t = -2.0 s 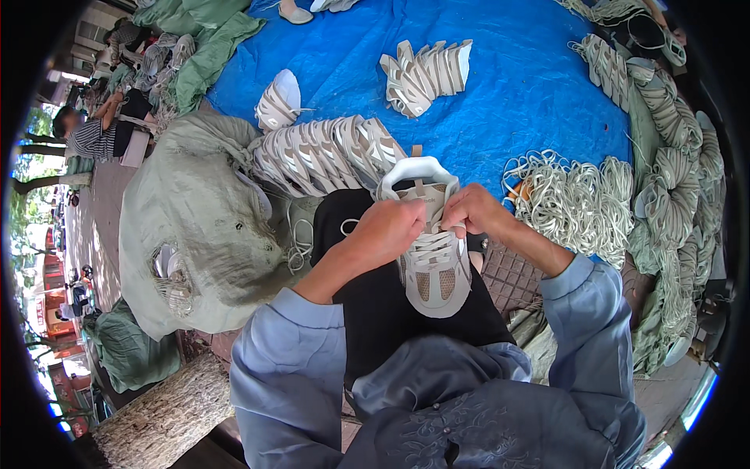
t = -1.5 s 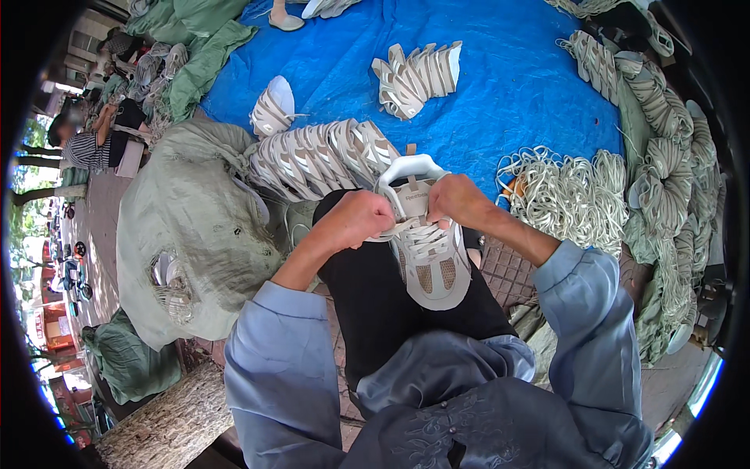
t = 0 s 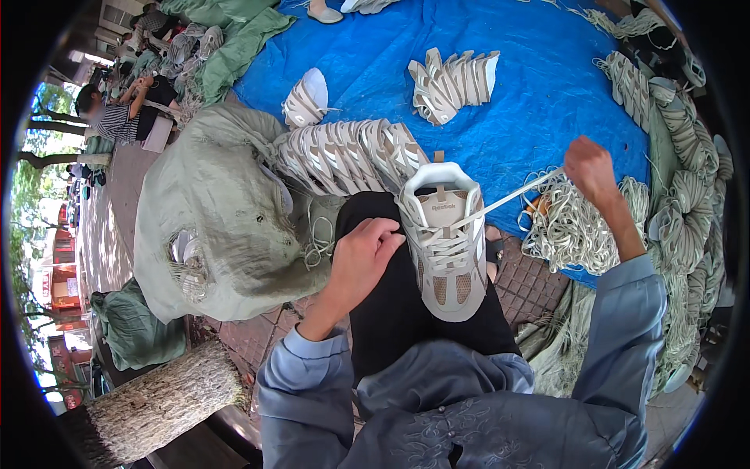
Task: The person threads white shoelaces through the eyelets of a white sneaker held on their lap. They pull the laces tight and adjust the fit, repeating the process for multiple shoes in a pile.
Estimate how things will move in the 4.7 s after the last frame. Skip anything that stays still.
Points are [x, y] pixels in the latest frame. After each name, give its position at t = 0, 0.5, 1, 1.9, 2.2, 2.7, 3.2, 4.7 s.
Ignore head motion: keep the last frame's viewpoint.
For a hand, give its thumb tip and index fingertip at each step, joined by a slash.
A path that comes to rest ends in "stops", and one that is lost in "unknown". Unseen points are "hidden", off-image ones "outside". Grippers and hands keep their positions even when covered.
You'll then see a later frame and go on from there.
white and tan sneaker upper: [446, 244] [447, 243] [457, 233] [448, 243] stops
white shoelace: [449, 240] [448, 241] [462, 230] [448, 239] [450, 241] [445, 244] [440, 253] [444, 248]
left hand: [394, 243]/[392, 226] [413, 230]/[427, 222] [413, 228]/[407, 221] [185, 210]/[187, 202] [179, 237]/[180, 233] [365, 212]/[368, 209] [413, 241]/[413, 238] [420, 235]/[415, 236]
right hand: [571, 164]/[576, 166] [598, 159]/[598, 158] [592, 167]/[597, 168] [657, 154]/[652, 148] [673, 174]/[670, 168] [460, 231]/[451, 221] [440, 245]/[431, 235] [475, 230]/[475, 226]

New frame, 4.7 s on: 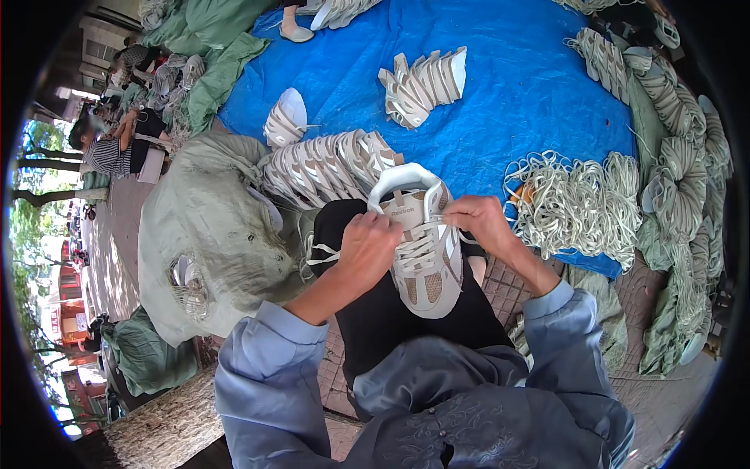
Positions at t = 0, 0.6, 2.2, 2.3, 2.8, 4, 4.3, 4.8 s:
left hand: [393, 237]/[388, 238] [422, 222]/[424, 223] [209, 205]/[211, 199] [212, 204]/[214, 197] [201, 218]/[201, 207] [374, 223]/[373, 220] [382, 232]/[380, 232] [399, 239]/[393, 232]
right hand: [446, 225]/[447, 221] [444, 229]/[449, 229] [586, 91]/[583, 96] [590, 90]/[588, 95] [632, 95]/[623, 95] [408, 229]/[409, 223] [413, 232]/[414, 228] [410, 237]/[409, 238]

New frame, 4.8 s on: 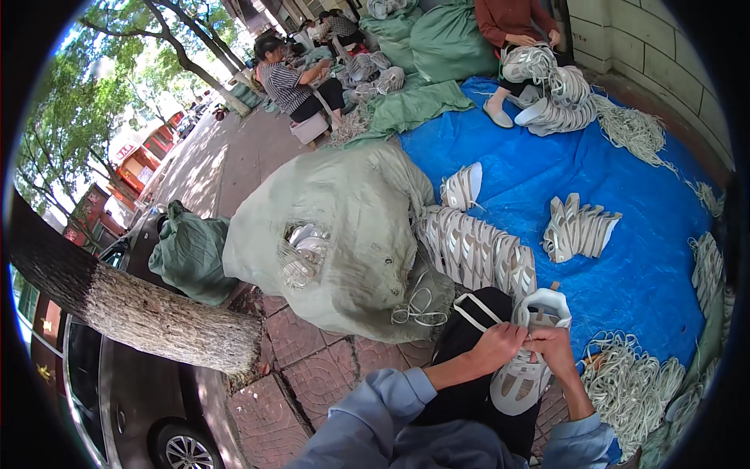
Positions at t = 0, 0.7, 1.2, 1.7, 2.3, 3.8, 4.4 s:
white shoelace: [524, 365] [526, 353] [528, 355] [522, 356] [541, 347] [529, 345] [528, 349]
left hand: [515, 342]/[516, 335] [518, 331]/[510, 333] [536, 330]/[535, 331] [539, 335]/[540, 339] [531, 319]/[534, 325] [528, 292]/[502, 297] [529, 292]/[535, 295]
right hand: [527, 346]/[525, 347] [558, 345]/[556, 346] [550, 343]/[555, 344] [552, 345]/[554, 344] [540, 353]/[547, 344] [667, 312]/[662, 312] [655, 323]/[651, 324]

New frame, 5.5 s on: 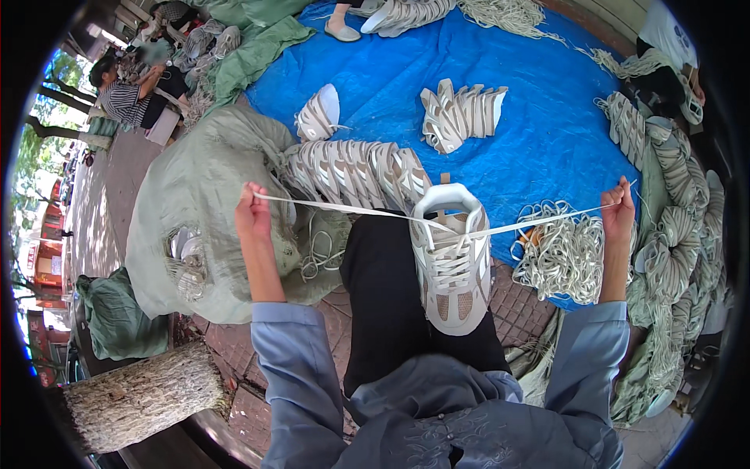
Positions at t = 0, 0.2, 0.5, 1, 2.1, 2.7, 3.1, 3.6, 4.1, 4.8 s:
white and tan sneaker upper: [452, 259] [451, 260] [451, 262] [453, 260] [451, 261] [446, 264] [449, 262] [441, 264] [443, 261] [425, 253]
white shoelace: [451, 250] [450, 251] [449, 257] [451, 255] [438, 278] [440, 266] [446, 265] [442, 268] [443, 261] [416, 249]
left hand: [242, 186]/[246, 180] [237, 194]/[241, 187] [276, 189]/[286, 181] [360, 210]/[363, 207] [422, 247]/[424, 240] [419, 241]/[417, 240] [447, 224]/[447, 226] [457, 233]/[457, 233] [425, 229]/[423, 234] [411, 195]/[412, 188]
right hand: [627, 185]/[622, 178] [618, 175]/[609, 169] [474, 213]/[469, 211] [521, 195]/[517, 193] [437, 278]/[438, 273] [474, 246]/[472, 240] [470, 240]/[476, 239] [471, 242]/[473, 240] [472, 239]/[475, 229] [464, 243]/[449, 214]

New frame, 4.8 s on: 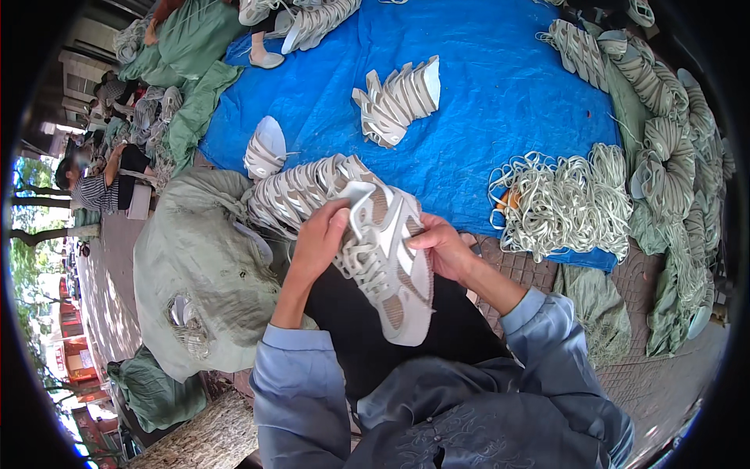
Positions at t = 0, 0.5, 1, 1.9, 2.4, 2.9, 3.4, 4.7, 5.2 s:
white and tan sneaker upper: [387, 260] [285, 239] [315, 242] [346, 202] [362, 183] stops
white shoelace: [364, 265] [249, 237] [266, 239] hidden hidden hidden hidden hidden hidden
white and tan sneaker upper: hidden hidden [417, 273] [421, 251] [394, 276] [372, 278] [387, 283] [381, 299] [397, 279]
white shoelace: hidden hidden hidden hidden hidden hidden hidden [515, 200] [539, 182]
small stack of white sneaker uppers: hidden [379, 275] [397, 282] hidden hidden hidden [446, 250] [454, 217] [454, 217]
left hand: [341, 215]/[345, 205] [235, 183]/[252, 183] [244, 180]/[261, 177] [348, 170]/[386, 192] [350, 233]/[348, 224] [327, 233]/[333, 236] [346, 226]/[343, 214] [335, 240]/[347, 227] [365, 209]/[371, 186]
right hand: [409, 245]/[390, 218] [395, 178]/[385, 175] [407, 290]/[407, 288] [474, 239]/[455, 212] [429, 253]/[424, 228] [409, 240]/[407, 221] [397, 235]/[395, 235] [519, 201]/[515, 201] [541, 184]/[543, 183]

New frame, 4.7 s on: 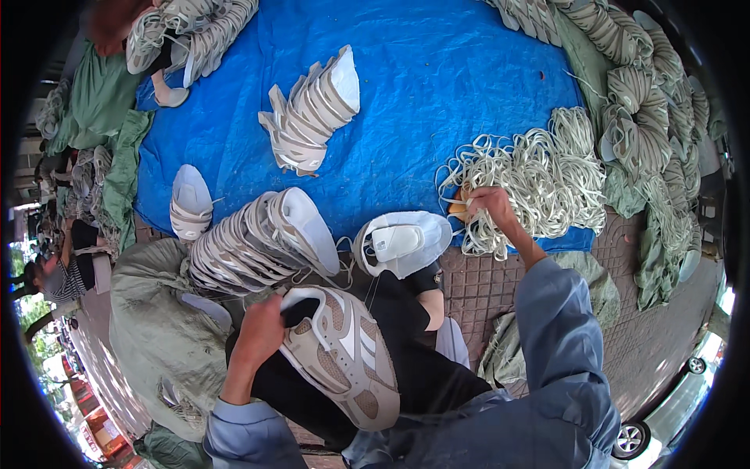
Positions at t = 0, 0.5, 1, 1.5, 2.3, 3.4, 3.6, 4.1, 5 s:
white shoelace: [469, 204] [492, 250] [345, 373] [379, 311] [366, 376] [362, 366] [361, 363] stops
left hand: [272, 317]/[280, 299] [281, 307]/[278, 281] [439, 376]/[442, 337] [317, 386]/[345, 389] [389, 406]/[390, 381] [389, 395]/[383, 379] [391, 395]/[385, 378] stops
right hand: [474, 205]/[469, 205] [495, 252]/[498, 250] [239, 411]/[186, 360] [489, 193]/[479, 176] [376, 376]/[372, 379] [367, 359]/[367, 358] [365, 358]/[365, 356] [367, 354]/[370, 353] [367, 356]/[364, 355]

